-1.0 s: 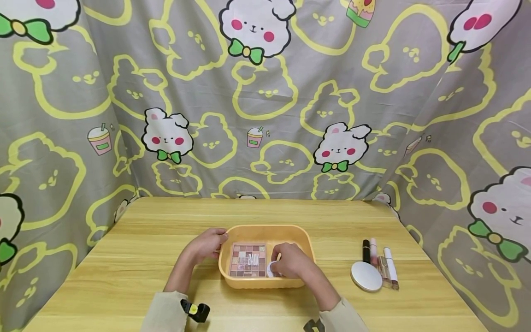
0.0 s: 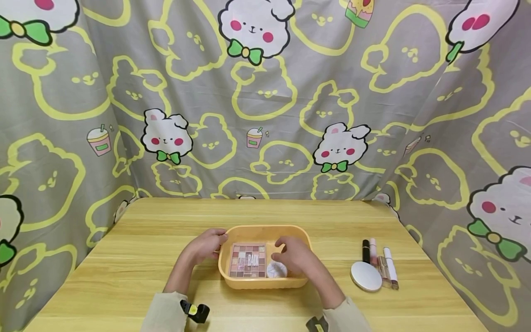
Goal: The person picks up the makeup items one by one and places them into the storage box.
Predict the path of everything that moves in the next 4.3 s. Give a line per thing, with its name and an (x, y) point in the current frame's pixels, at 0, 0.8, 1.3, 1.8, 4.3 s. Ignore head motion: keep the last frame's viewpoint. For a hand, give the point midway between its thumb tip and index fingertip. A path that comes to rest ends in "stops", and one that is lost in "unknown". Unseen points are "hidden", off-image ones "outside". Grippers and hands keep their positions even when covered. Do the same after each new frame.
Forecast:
right hand: (274, 255) (297, 237) (302, 230) (308, 230) unknown

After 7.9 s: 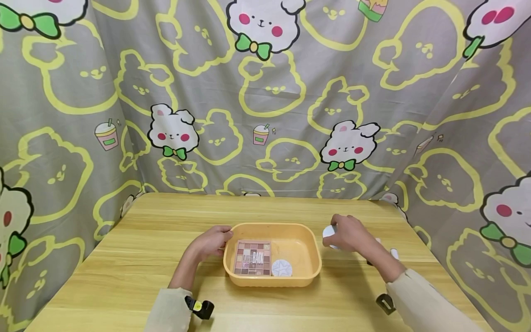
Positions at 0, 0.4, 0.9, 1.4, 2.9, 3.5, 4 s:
large round white compact: (334, 236) (325, 230) (309, 230) (296, 237) (287, 250) stops
right hand: (331, 236) (321, 230) (306, 232) (295, 240) (287, 251) (284, 248) (287, 255)

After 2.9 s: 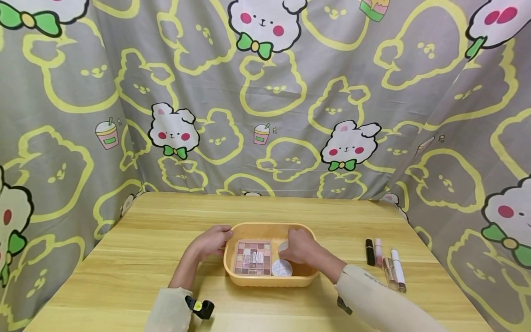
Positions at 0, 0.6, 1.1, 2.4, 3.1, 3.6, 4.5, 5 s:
right hand: (287, 251) (284, 248) (287, 255) (284, 254) (287, 251) (298, 235) (339, 222) (358, 231)

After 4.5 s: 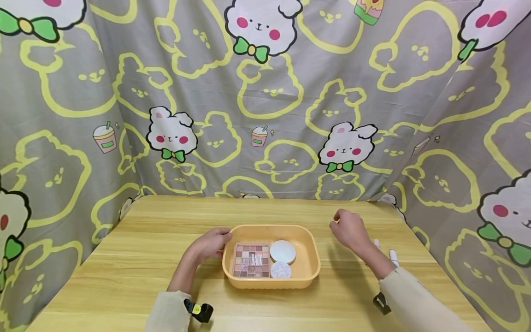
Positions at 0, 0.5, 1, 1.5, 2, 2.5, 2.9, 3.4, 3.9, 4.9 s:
black lipstick: (368, 253) (368, 253) (368, 253) (369, 257) (365, 253) (364, 254) (364, 253) (363, 252) (360, 247) (338, 237)
right hand: (337, 223) (356, 232) (369, 244) (371, 249) (369, 250) (367, 249) (367, 248) (367, 249) (363, 244) (339, 233)

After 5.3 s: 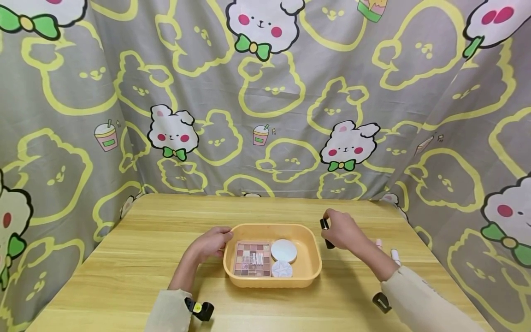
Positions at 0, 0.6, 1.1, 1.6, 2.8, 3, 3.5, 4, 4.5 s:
black lipstick: (327, 234) (311, 238) (301, 247) (298, 257) (296, 267) stops
right hand: (326, 227) (308, 232) (298, 244) (298, 256) (296, 270) (296, 269) (296, 266) (299, 259) (299, 239)

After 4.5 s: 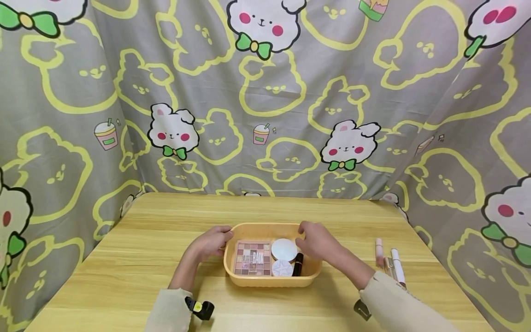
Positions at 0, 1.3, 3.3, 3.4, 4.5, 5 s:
pink lip gloss tube: (380, 252) hidden (378, 260) (378, 260) (370, 252) (369, 252)
right hand: (299, 238) (342, 229) (380, 249) (380, 249) (374, 245) (373, 246)

